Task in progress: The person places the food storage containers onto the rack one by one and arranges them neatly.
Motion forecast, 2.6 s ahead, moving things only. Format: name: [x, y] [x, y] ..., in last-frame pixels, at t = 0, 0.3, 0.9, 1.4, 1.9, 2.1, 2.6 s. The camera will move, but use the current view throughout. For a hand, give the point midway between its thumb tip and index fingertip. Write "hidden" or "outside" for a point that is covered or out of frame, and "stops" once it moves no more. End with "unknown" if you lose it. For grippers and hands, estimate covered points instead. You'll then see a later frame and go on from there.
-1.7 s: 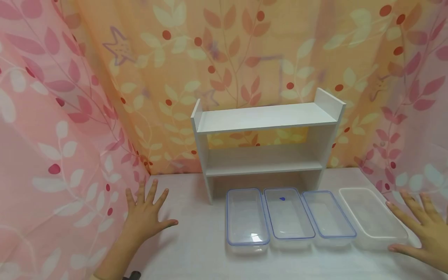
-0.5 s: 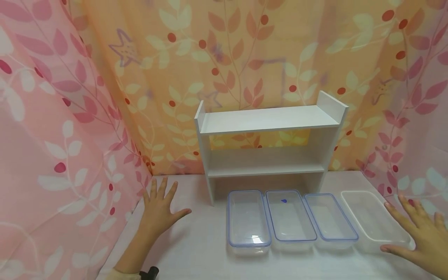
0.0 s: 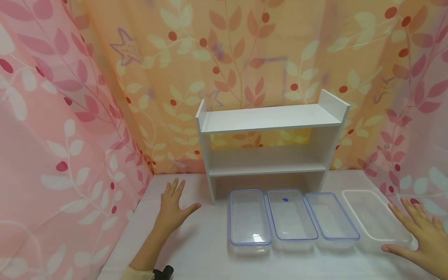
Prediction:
left hand: [191, 194] [194, 192] [203, 189] [207, 185] [209, 185] stops

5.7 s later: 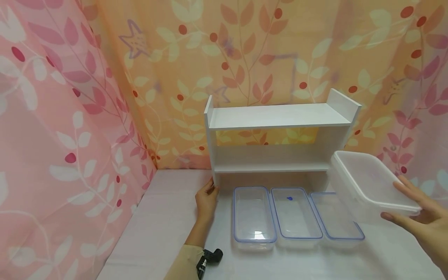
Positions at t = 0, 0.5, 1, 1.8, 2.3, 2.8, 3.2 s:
clear container with white lid: [372, 187] [360, 175] [341, 162] [327, 141] [319, 126] [304, 114] [288, 109]
right hand: [394, 202] [383, 190] [364, 173] [351, 149] [343, 131] [321, 115] [302, 107]

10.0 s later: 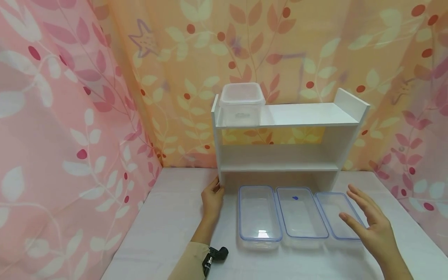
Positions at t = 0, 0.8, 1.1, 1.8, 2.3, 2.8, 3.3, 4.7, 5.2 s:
clear container with blue-rimmed lid: [339, 219] [339, 219] [339, 219] [339, 219] [343, 220] [343, 220] [346, 219] [354, 204] [357, 194]
right hand: [347, 206] [350, 217] [349, 222] [347, 230] [348, 232] [348, 231] [352, 226] [367, 217] [373, 208]

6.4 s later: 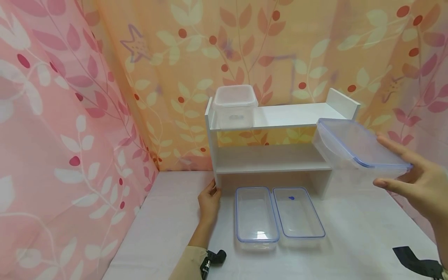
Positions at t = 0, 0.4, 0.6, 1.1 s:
clear container with blue-rimmed lid: [358, 150] [357, 138] [356, 134] [351, 121]
right hand: [379, 161] [379, 145] [377, 142] [373, 126]

